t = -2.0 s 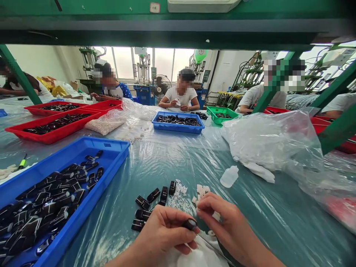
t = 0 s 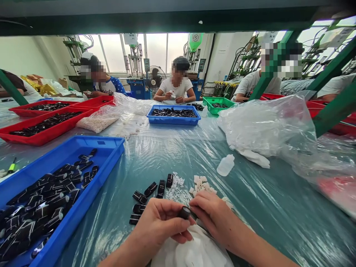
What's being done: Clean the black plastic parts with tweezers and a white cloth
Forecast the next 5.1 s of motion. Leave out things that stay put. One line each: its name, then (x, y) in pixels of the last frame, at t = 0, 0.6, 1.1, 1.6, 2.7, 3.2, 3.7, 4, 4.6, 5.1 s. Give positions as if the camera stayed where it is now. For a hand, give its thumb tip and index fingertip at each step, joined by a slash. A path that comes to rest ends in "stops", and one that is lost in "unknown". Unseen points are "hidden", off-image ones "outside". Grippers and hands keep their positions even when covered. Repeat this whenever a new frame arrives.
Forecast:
black plastic shell: (184, 213) (185, 215) (189, 222) (190, 226) (190, 227) (191, 228) (191, 234) (184, 214) (182, 208) (186, 215)
small translucent squeeze bottle: (225, 165) (225, 165) (219, 175) (209, 201) (211, 205) (211, 207) (215, 177) (224, 168) stops
left hand: (194, 223)/(196, 222) (196, 223)/(197, 225) (197, 235)/(200, 237) (196, 236)/(198, 247) (198, 239)/(198, 247) (198, 243)/(199, 250) (199, 250)/(203, 238) (193, 222)/(192, 217) (192, 214)/(189, 209) unknown
right hand: (194, 204)/(192, 215) (222, 162)/(247, 147) (219, 176)/(211, 163) (222, 192)/(201, 189) (215, 198)/(199, 197) (215, 201)/(199, 200) (214, 179)/(209, 167) (215, 170)/(219, 165) (194, 203)/(189, 205) (199, 197)/(190, 196)

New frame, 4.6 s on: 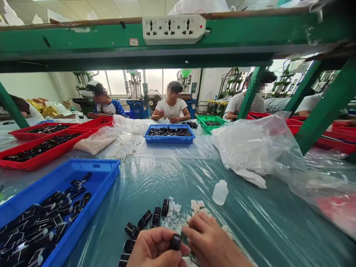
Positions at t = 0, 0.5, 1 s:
black plastic shell: (176, 243) (180, 251) (184, 260)
right hand: (192, 235)/(186, 238) (195, 227)/(186, 226) (191, 252)/(185, 253)

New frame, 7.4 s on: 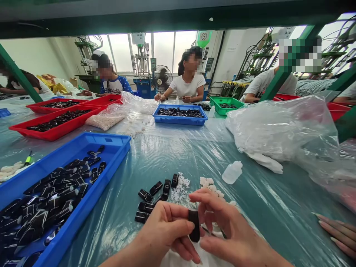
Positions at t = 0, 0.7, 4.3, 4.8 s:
black plastic shell: (194, 225) (176, 195) hidden hidden
left hand: (197, 227)/(209, 226) (186, 199)/(189, 202) unknown
right hand: (202, 237)/(189, 198) (204, 197)/(198, 198) unknown

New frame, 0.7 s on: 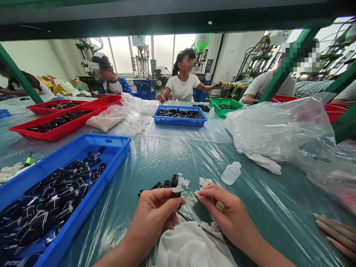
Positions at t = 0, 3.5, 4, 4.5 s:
black plastic shell: (176, 195) hidden hidden (192, 217)
small white plastic insert: (176, 190) hidden hidden (195, 212)

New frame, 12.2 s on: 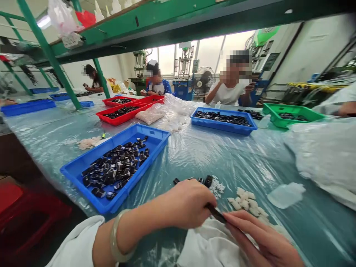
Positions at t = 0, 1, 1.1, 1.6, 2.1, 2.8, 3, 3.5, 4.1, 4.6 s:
black plastic shell: (217, 214) (227, 220) (227, 221) (227, 223) (226, 217) (219, 208) (216, 206) stops
left hand: (209, 212)/(213, 216) (232, 208)/(226, 212) (233, 209)/(225, 214) (235, 210)/(226, 219) (236, 208)/(222, 217) (228, 197)/(215, 208) (225, 194)/(213, 206) (226, 194)/(215, 205) (226, 195)/(215, 206) (228, 199)/(220, 209)

